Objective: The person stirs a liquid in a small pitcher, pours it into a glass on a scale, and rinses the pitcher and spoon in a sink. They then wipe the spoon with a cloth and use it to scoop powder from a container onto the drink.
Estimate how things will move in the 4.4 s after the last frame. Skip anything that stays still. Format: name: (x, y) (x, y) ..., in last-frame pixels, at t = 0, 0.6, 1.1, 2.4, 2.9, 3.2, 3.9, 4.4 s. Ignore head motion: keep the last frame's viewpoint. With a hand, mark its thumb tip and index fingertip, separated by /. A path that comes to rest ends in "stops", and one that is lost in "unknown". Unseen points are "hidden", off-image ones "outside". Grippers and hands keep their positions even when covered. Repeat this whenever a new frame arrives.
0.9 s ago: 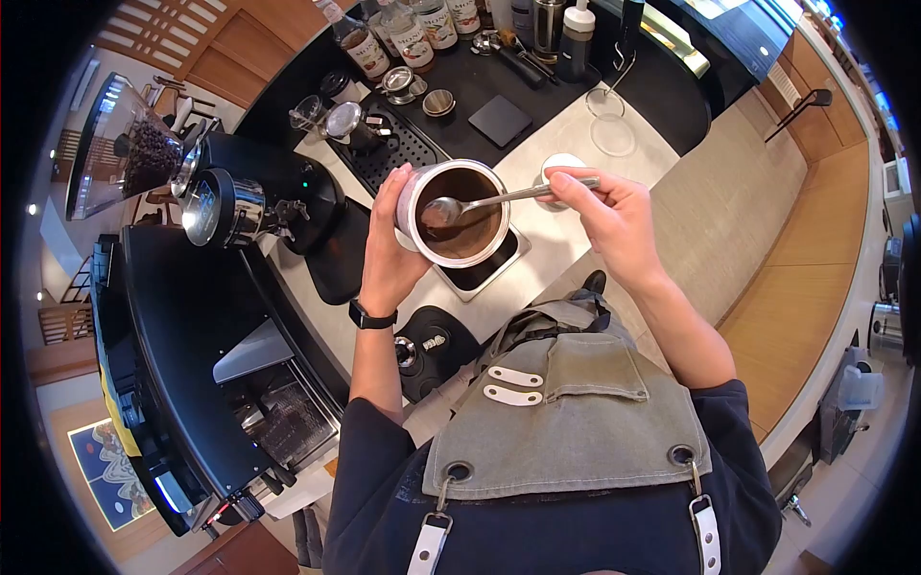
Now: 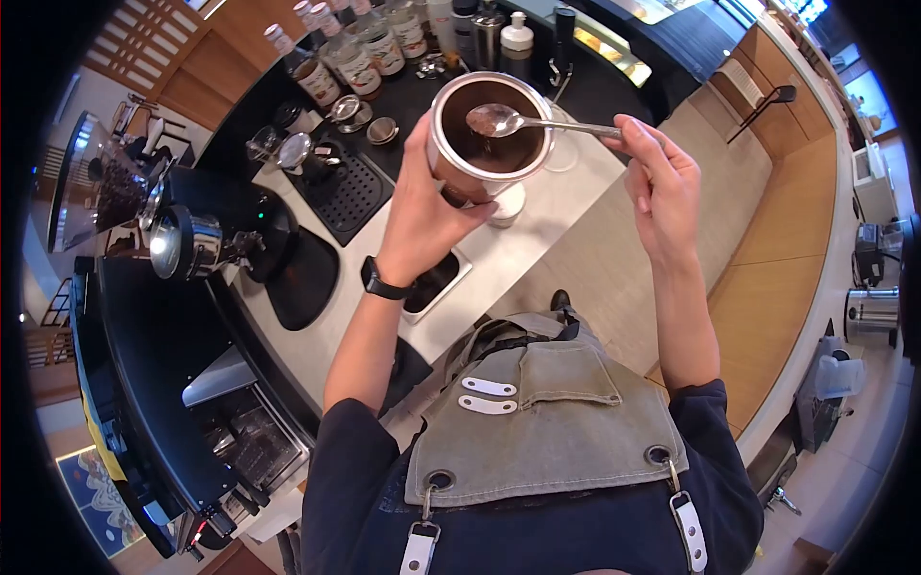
open canister of cocoa powder: (486, 138) (619, 148) (610, 129) (599, 133) stops
long metal spoon: (544, 125) (662, 133) hidden (548, 172) (562, 171) (557, 162) (571, 178) (549, 181)
left hand: (490, 207)/(438, 113) (636, 188)/(583, 141) (626, 165)/(573, 120) (485, 139)/(512, 152) (500, 134)/(525, 148) (495, 128)/(519, 144) (502, 144)/(530, 156) (469, 151)/(508, 160)
right hand: (633, 130)/(614, 123) (713, 143)/(700, 141) unknown

